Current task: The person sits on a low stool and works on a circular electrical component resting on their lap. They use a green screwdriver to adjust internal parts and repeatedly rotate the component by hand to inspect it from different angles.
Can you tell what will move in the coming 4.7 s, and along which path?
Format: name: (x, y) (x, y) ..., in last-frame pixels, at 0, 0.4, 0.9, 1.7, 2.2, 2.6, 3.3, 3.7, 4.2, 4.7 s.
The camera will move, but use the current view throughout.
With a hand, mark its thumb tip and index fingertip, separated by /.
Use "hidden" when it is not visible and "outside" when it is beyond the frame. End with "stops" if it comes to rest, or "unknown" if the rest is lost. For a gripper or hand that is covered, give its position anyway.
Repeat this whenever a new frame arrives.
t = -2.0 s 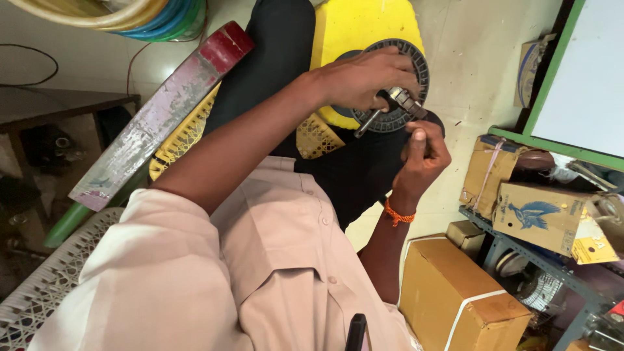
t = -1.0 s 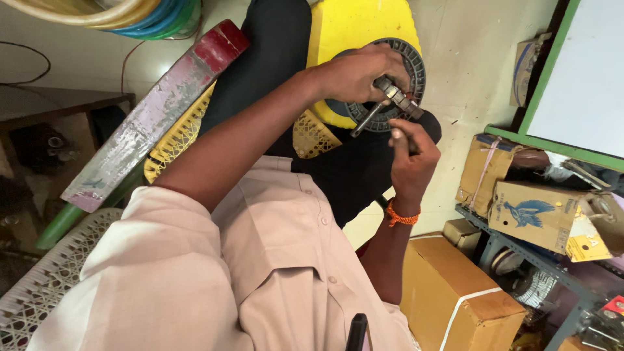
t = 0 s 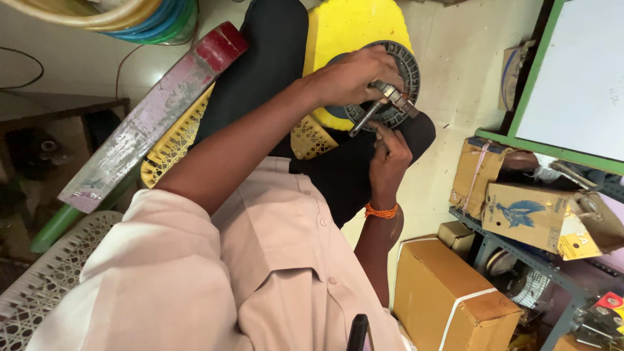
round metal fan stator with shaft: (394, 98) (403, 75) (407, 72) (407, 82) (405, 77) (397, 85) (402, 85) (398, 92) (395, 94) (388, 88)
left hand: (384, 105)/(404, 91) (404, 66)/(420, 52) (415, 53)/(425, 41) (402, 87)/(413, 63) (401, 82)/(413, 60) (392, 98)/(407, 78) (394, 96)/(411, 73) (386, 101)/(406, 85) (375, 99)/(398, 81) (365, 126)/(373, 121)
right hand: (383, 138)/(373, 121) (394, 122)/(396, 110) (402, 112)/(402, 100) (388, 117)/(383, 102) (387, 112)/(383, 99) (387, 113)/(381, 106) (388, 114)/(383, 107) (389, 114)/(383, 105) (389, 117)/(382, 107) (360, 148)/(358, 140)

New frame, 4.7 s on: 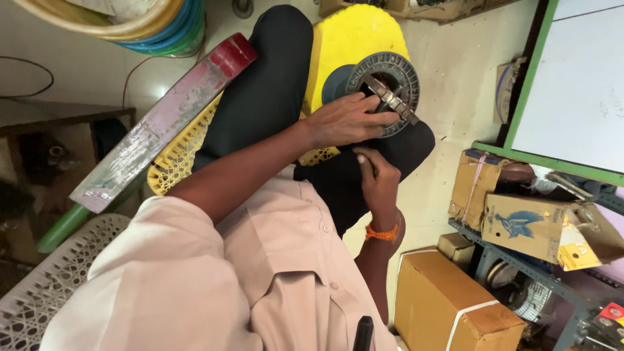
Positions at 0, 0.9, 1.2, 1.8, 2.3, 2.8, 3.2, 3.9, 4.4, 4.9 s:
round metal fan stator with shaft: (389, 98) (389, 100) (389, 100) (389, 101) (389, 102) (398, 112) stops
left hand: (367, 135)/(375, 130) (384, 123)/(382, 121) (382, 119)/(380, 119) (389, 112)/(387, 114) (391, 130)/(412, 107) (383, 97)/(448, 90) (383, 99)/(449, 91) (387, 113)/(452, 69) (389, 116)/(420, 100) (390, 116)/(413, 108)
right hand: (362, 155)/(360, 148) (418, 95)/(419, 94) (409, 94)/(409, 93) (420, 97)/(422, 97) (431, 112)/(431, 111) (447, 137)/(444, 138) (452, 130)/(449, 132) (454, 123)/(450, 127) (403, 143)/(403, 143) (398, 141)/(397, 143)

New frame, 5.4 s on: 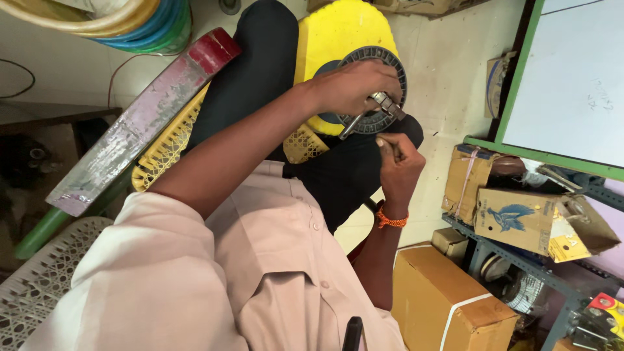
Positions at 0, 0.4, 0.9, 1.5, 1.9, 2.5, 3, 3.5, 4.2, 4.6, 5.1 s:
round metal fan stator with shaft: (385, 103) (386, 102) (387, 105) (386, 101) (384, 100) (378, 94) (373, 88) (373, 88) (378, 99) (378, 102) (372, 91)
left hand: (377, 110)/(397, 101) (377, 107)/(406, 81) (374, 112)/(396, 98) (368, 99)/(393, 94) (362, 92)/(391, 88) (303, 169)/(309, 112) (306, 317)/(251, 217) (332, 196)/(312, 172) (367, 115)/(394, 104) (365, 116)/(385, 111) (356, 86)/(388, 91)
right hand: (380, 140)/(381, 140) (394, 138)/(389, 140) (392, 130)/(388, 126) (374, 130)/(373, 124) (377, 130)/(377, 124) (371, 129)/(370, 122) (367, 127)/(364, 123) (365, 123)/(361, 120) (357, 129)/(350, 129) (355, 134)/(346, 136) (352, 132)/(344, 135)

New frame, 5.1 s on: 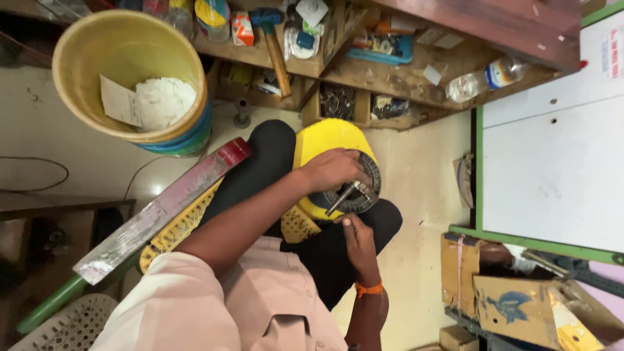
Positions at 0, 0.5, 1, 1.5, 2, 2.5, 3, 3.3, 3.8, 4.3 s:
left hand: (345, 182)/(370, 185) (345, 179)/(373, 187) (342, 184)/(367, 182) (341, 181)/(364, 181) (344, 182)/(365, 181) (343, 180)/(363, 180) (340, 179)/(366, 181) (342, 179)/(365, 184) (342, 181)/(366, 184) (354, 192)/(372, 190)
right hand: (345, 218)/(338, 221) (345, 219)/(337, 224) (380, 228)/(379, 219) (423, 301)/(409, 298) (388, 218)/(388, 211) (376, 216)/(375, 209) (372, 214)/(370, 208) (361, 213)/(362, 204) (353, 213)/(357, 202) (354, 217)/(355, 205)

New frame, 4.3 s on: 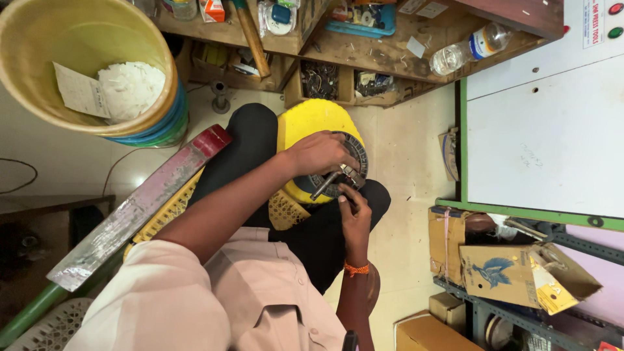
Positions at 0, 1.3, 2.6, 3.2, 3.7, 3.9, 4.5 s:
right hand: (341, 198)/(342, 186) (335, 200)/(339, 183) (344, 196)/(348, 183) (338, 197)/(348, 187) (347, 197)/(349, 186) (354, 197)/(358, 187) (352, 194)/(357, 182)

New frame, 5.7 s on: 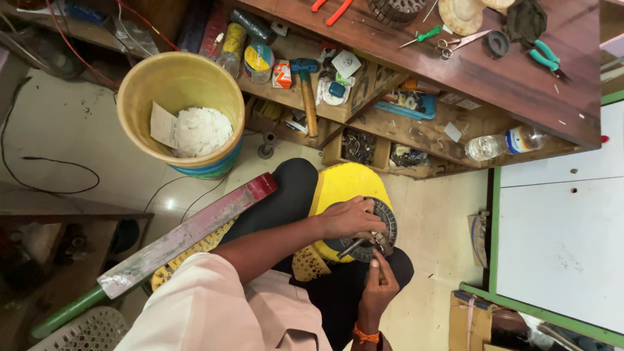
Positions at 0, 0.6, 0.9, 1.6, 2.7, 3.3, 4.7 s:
left hand: (371, 242)/(379, 232) (371, 242)/(380, 232) (369, 238)/(379, 231) (371, 245)/(380, 234) (355, 259)/(373, 263) (361, 257)/(358, 250) (375, 246)/(410, 244)
right hand: (374, 261)/(374, 250) (366, 261)/(370, 248) (368, 260)/(371, 247) (374, 265)/(374, 253) (368, 276)/(369, 267) (379, 281)/(381, 277) (419, 254)/(419, 255)

